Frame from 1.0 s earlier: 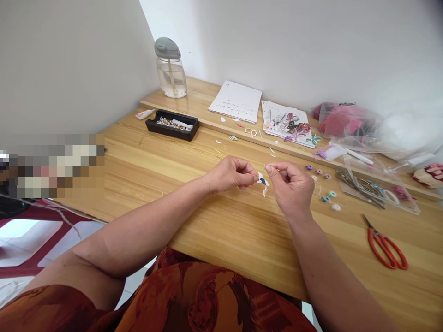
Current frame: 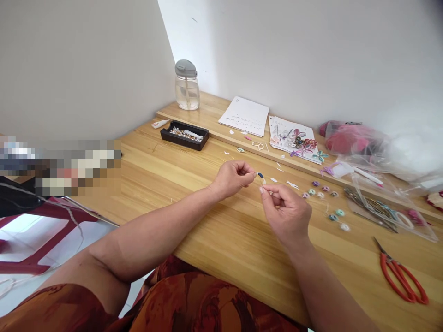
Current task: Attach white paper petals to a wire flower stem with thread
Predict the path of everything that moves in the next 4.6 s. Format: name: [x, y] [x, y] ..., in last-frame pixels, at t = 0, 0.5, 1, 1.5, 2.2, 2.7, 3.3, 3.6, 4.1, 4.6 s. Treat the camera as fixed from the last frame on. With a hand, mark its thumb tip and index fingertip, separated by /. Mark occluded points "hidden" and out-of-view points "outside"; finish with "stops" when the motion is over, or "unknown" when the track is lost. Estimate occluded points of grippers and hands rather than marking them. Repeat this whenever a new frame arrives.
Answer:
wire stem with blue and white petals: [261, 176] [269, 193] [270, 192] [260, 172] [269, 191] [258, 173] [270, 193] [263, 172] [263, 192] [268, 188]
left hand: [258, 175]/[253, 177] [267, 191]/[261, 192] [269, 192]/[262, 191] [258, 172]/[252, 174] [268, 190]/[261, 190] [257, 172]/[251, 174] [269, 192]/[262, 192] [260, 171]/[253, 173] [259, 190]/[257, 190] [267, 185]/[260, 186]
right hand: [263, 191]/[262, 191] [277, 181]/[275, 182] [271, 182]/[272, 184] [248, 193]/[251, 200] [267, 183]/[268, 185] [258, 190]/[260, 195] [268, 183]/[269, 186] [257, 189]/[261, 195] [270, 186]/[268, 186] [264, 185]/[264, 186]

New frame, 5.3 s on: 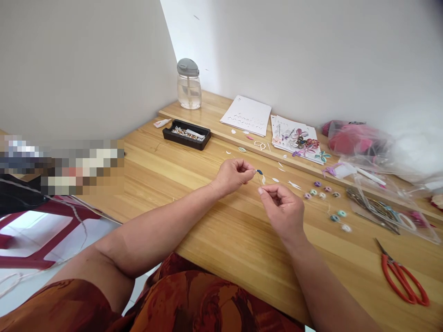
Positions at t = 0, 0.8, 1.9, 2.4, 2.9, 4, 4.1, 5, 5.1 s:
wire stem with blue and white petals: [260, 172] [269, 188] [271, 196] [262, 172] [268, 191] [264, 173] [262, 172] [273, 191] [272, 182]
left hand: [258, 172]/[252, 174] [269, 186]/[261, 187] [268, 194]/[264, 193] [259, 171]/[253, 173] [267, 190]/[260, 190] [263, 172]/[255, 175] [260, 170]/[253, 172] [272, 189]/[265, 190] [270, 181]/[261, 182]
right hand: [260, 190]/[260, 193] [267, 184]/[268, 186] [270, 183]/[271, 185] [258, 191]/[263, 196] [279, 183]/[277, 185] [257, 191]/[262, 196] [255, 191]/[257, 197] [269, 184]/[270, 186] [266, 186]/[269, 189]

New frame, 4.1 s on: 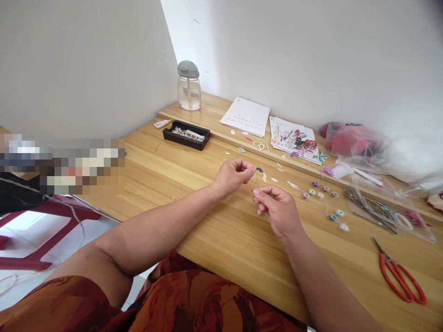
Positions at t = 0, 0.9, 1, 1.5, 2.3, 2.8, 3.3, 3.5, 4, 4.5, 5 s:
wire stem with blue and white petals: [260, 171] [272, 190] [270, 181] [267, 173] [269, 180] [262, 170] [269, 188] [270, 192] [272, 193] [269, 174] [266, 179]
left hand: [258, 169]/[252, 172] [270, 187]/[263, 188] [269, 179]/[260, 181] [267, 172]/[259, 175] [270, 180]/[260, 182] [260, 169]/[253, 172] [268, 187]/[261, 188] [269, 191]/[262, 192] [270, 192]/[263, 192] [267, 173]/[258, 175] [266, 177]/[257, 179]
right hand: [254, 190]/[256, 196] [268, 183]/[268, 186] [265, 184]/[268, 188] [257, 189]/[260, 194] [261, 185]/[261, 176] [260, 187]/[260, 195] [277, 183]/[275, 181] [276, 182]/[274, 182] [274, 183]/[273, 183] [263, 187]/[267, 192] [276, 185]/[274, 185]

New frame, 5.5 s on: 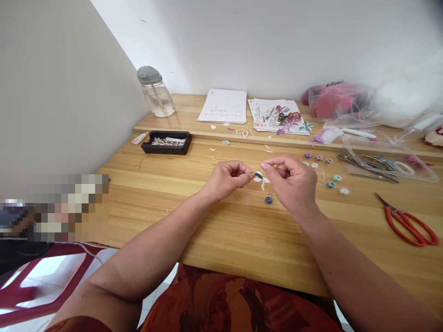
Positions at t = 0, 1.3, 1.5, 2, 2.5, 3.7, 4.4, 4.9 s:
wire stem with blue and white petals: [259, 175] [246, 161] [250, 170] [260, 181] [261, 182] [245, 162] [260, 176] [251, 163]
left hand: [258, 175]/[251, 177] [244, 160]/[239, 165] [251, 170]/[245, 174] [258, 180]/[253, 182] [258, 182]/[253, 183] [241, 162]/[239, 165] [257, 176]/[253, 178] [249, 164]/[243, 166]
right hand: [265, 165]/[264, 167] [244, 183]/[244, 186] [257, 175]/[253, 176] [260, 168]/[259, 169] [259, 169]/[258, 170] [243, 183]/[244, 187] [258, 166]/[261, 172] [248, 176]/[258, 185]

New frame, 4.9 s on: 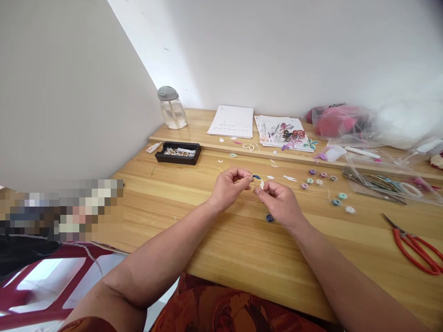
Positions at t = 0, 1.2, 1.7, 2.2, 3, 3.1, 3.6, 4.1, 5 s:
wire stem with blue and white petals: [258, 178] [258, 183] [260, 185] [262, 190] [261, 192] [261, 191] [258, 185] stops
left hand: [256, 178]/[251, 180] [258, 182]/[251, 183] [262, 186]/[253, 188] [264, 189]/[257, 191] [266, 191]/[259, 193] [266, 190]/[258, 193] [258, 182]/[252, 184] stops
right hand: [254, 190]/[264, 199] [267, 182]/[262, 183] [266, 179]/[264, 185] [260, 184]/[263, 190] [260, 186]/[261, 191] [260, 187]/[260, 191] [261, 188]/[266, 174] [257, 193]/[263, 174] [253, 190]/[256, 179]

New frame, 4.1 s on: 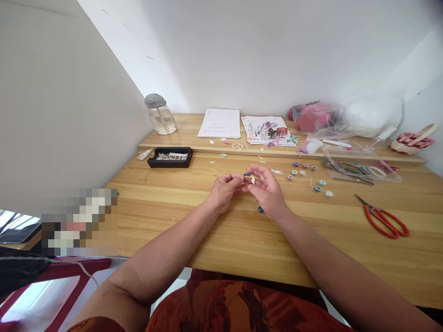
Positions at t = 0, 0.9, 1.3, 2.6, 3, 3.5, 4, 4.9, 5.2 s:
wire stem with blue and white petals: [248, 176] [249, 177] [241, 170] [255, 186] [254, 184] [253, 183] [253, 185] stops
left hand: [248, 175]/[244, 179] [248, 176]/[244, 180] [239, 171]/[237, 174] [254, 186]/[252, 188] [255, 182]/[254, 188] [248, 176]/[247, 182] [249, 177]/[249, 181] [246, 173]/[245, 186] [255, 184]/[252, 189]
right hand: [247, 187]/[251, 169] [244, 184]/[246, 174] [247, 182]/[252, 170] [254, 177]/[256, 179] [255, 177]/[256, 180] [254, 178]/[255, 181] stops

